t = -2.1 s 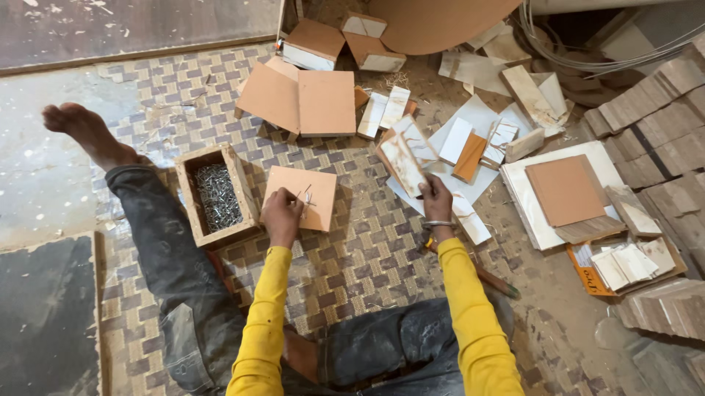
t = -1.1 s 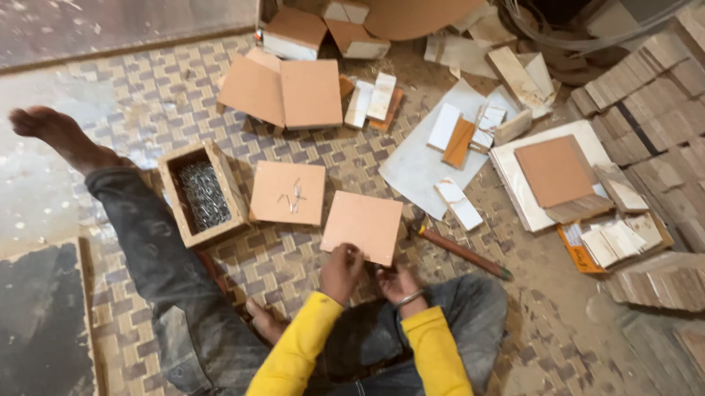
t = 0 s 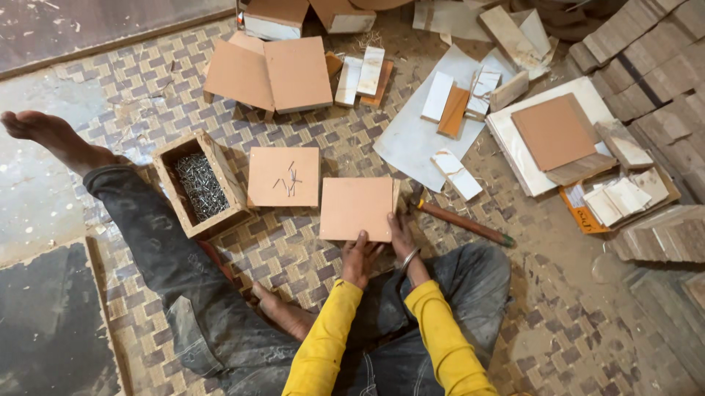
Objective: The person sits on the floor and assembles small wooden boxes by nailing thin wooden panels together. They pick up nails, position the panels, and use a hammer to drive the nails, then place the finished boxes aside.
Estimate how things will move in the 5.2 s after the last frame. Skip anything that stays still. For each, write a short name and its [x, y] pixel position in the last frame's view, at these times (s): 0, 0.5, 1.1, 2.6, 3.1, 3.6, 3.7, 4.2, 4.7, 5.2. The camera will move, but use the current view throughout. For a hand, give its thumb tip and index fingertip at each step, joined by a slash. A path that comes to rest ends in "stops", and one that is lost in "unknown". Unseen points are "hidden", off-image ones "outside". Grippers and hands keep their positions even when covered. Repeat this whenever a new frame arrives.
tan panel with attached marbled block: [358, 209] [355, 213] [358, 216] [358, 198] [356, 199] [344, 200] [343, 200] [344, 201] [349, 202] [350, 203]
hammer with wooden handle: [457, 221] [457, 221] [457, 221] [457, 221] [457, 221] [457, 221] [457, 221] [457, 221] [446, 218] [442, 199]
left hand: [364, 227]/[368, 225] [382, 198]/[370, 188] [388, 193]/[384, 183] [287, 163]/[282, 165] [341, 159]/[339, 153] [383, 177]/[383, 173] stops
right hand: [388, 205]/[387, 201] [383, 208]/[392, 195] [390, 195]/[392, 188] [392, 177]/[392, 170] [391, 176]/[393, 174] [392, 181]/[395, 179] [390, 179]/[394, 181] [389, 180]/[391, 180] [456, 243]/[463, 224] [442, 212]/[451, 211]

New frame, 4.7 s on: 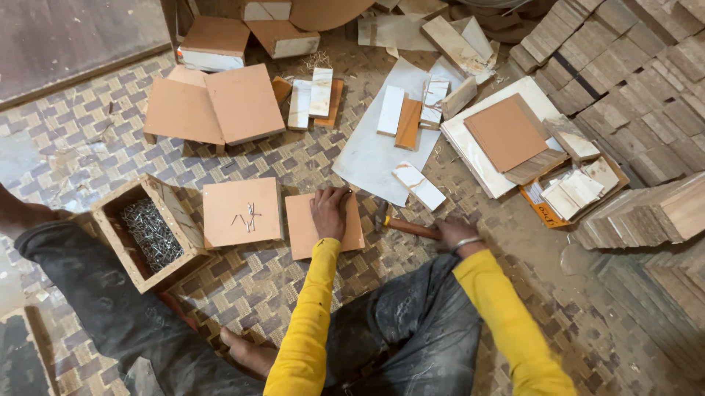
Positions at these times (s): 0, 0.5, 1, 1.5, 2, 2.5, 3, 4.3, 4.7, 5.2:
tan panel with attached marbled block: [319, 224] [321, 224] [321, 224] [323, 222] [324, 221] [325, 219] [325, 220] [328, 216] [331, 211] [334, 209]
hammer with wooden handle: [416, 229] [408, 212] [391, 201] [390, 200] [389, 203] [388, 202] [396, 194] [389, 203] [389, 200] [392, 209]
left hand: [348, 193]/[347, 189] [350, 193]/[349, 188] [348, 197]/[350, 188] [349, 194]/[351, 187] [351, 192]/[351, 185] [341, 198]/[336, 182] [340, 199]/[337, 184] [345, 196]/[341, 179] [342, 195]/[340, 179] [342, 233]/[330, 229]
right hand: [432, 249]/[437, 229] [414, 222]/[423, 218] [404, 211]/[412, 215] [403, 209]/[408, 210] [405, 210]/[409, 213] [404, 213]/[408, 215] [408, 203]/[420, 205] [400, 209]/[410, 208] [403, 205]/[409, 199] [406, 221]/[415, 208]

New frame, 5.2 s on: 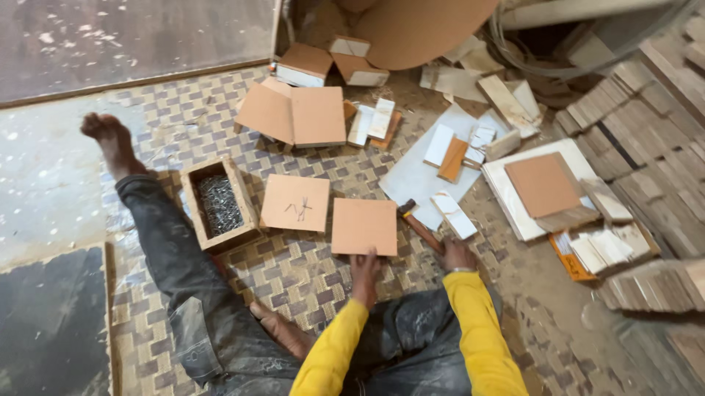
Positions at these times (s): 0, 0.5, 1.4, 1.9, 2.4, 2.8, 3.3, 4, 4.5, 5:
tan panel with attached marbled block: [365, 227] [352, 39] [301, 59] stops
hammer with wooden handle: [423, 231] [424, 234] [433, 243] stops
thin tan square panel: [543, 184] [543, 184] [524, 205] [537, 231] [512, 213] [515, 220] [493, 172] [383, 205] [354, 218] [346, 226]
pair of thin tan panels: hidden hidden [543, 195] [543, 231] [517, 214] [523, 224] [498, 174] [439, 179] stops
white marbled wood block: [381, 118] [381, 118] [372, 128] [371, 129] [391, 164] [357, 180] [357, 243] [380, 255] [415, 267] [397, 251]
white wood block: [360, 125] [360, 125] [360, 125] [361, 119] [386, 174] [385, 165] stops
orange wood block: [390, 130] [390, 130] [390, 130] [388, 131] [408, 163] [403, 151] stops
left hand: [370, 248]/[358, 244] [367, 89]/[350, 89] [384, 158]/[376, 141] [380, 151]/[350, 117] [400, 182]/[385, 169] [366, 195]/[359, 189] [359, 262]/[351, 247] [386, 270]/[369, 244] [340, 237]/[359, 225] [352, 240]/[353, 235]
right hand: [430, 252]/[441, 241] [428, 252]/[436, 245] [512, 239]/[521, 220] [516, 262]/[523, 267] [497, 254]/[514, 233] [497, 248]/[499, 247] [489, 203]/[489, 208] [414, 231]/[395, 210] [379, 251]/[370, 224] [397, 271]/[409, 245]

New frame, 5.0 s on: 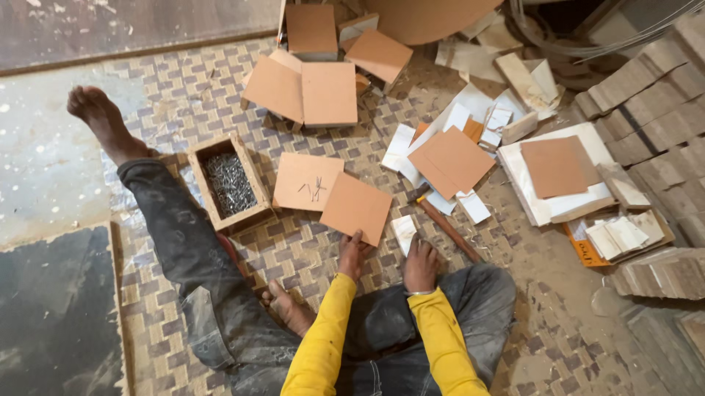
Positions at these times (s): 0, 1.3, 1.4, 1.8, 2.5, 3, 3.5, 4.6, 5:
white marbled wood block: [405, 234] [394, 219] [391, 220] [390, 220] [391, 216] hidden hidden hidden hidden
left hand: [360, 223]/[360, 217] [350, 228]/[357, 202] [350, 232]/[357, 203] [351, 231]/[360, 200] [367, 218]/[371, 222] [368, 217]/[374, 220] stops
right hand: [404, 254]/[417, 229] [379, 239]/[398, 216] [377, 242]/[395, 216] [377, 233]/[389, 219] [378, 235]/[386, 228] [381, 234]/[389, 231] [380, 233]/[391, 234] [390, 231]/[394, 220] [390, 230]/[394, 218]

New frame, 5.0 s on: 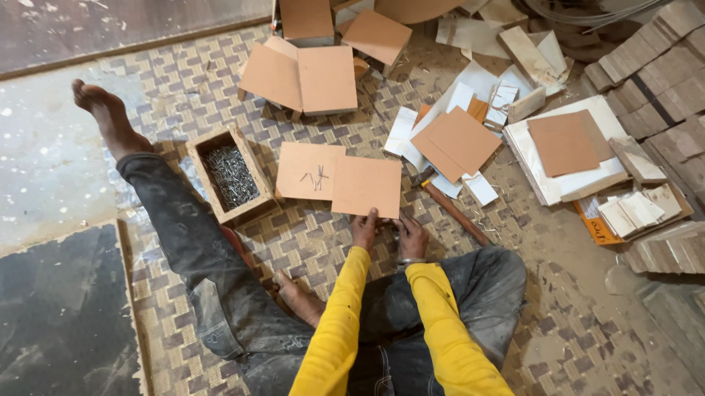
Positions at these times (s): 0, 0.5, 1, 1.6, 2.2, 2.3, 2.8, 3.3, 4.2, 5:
left hand: [377, 202]/[380, 203] [376, 200]/[378, 200] [377, 202]/[376, 203] [377, 202]/[375, 201] [375, 204]/[375, 202] [375, 204]/[376, 201] [375, 204]/[373, 202] [376, 202]/[376, 202] [303, 172]/[300, 170] [393, 211]/[392, 205]

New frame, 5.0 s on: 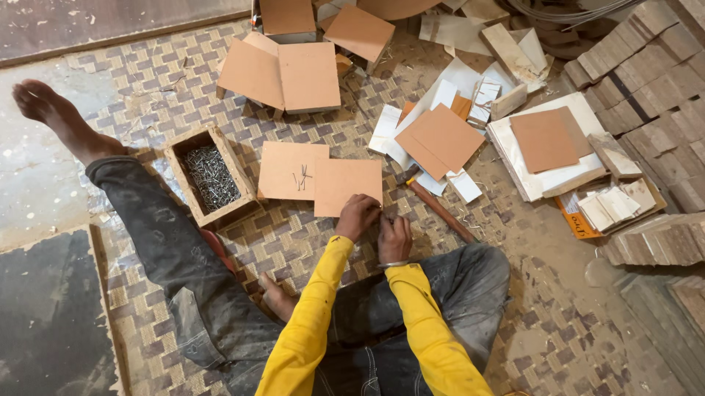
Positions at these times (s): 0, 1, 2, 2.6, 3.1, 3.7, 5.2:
hammer with wooden handle: [436, 207] [427, 199] [416, 212] [421, 210] [418, 210] [426, 204] [444, 216]
left hand: [379, 210]/[378, 204] [377, 207]/[377, 201] [376, 205]/[377, 199] [378, 205]/[378, 198] [378, 204]/[378, 198] [379, 205]/[379, 200] [366, 220]/[376, 205]
right hand: [384, 223]/[381, 212] [430, 213]/[444, 201] [425, 216]/[438, 219] [425, 214]/[436, 218] [423, 213]/[436, 217] [431, 206]/[440, 209] [372, 215]/[381, 202]

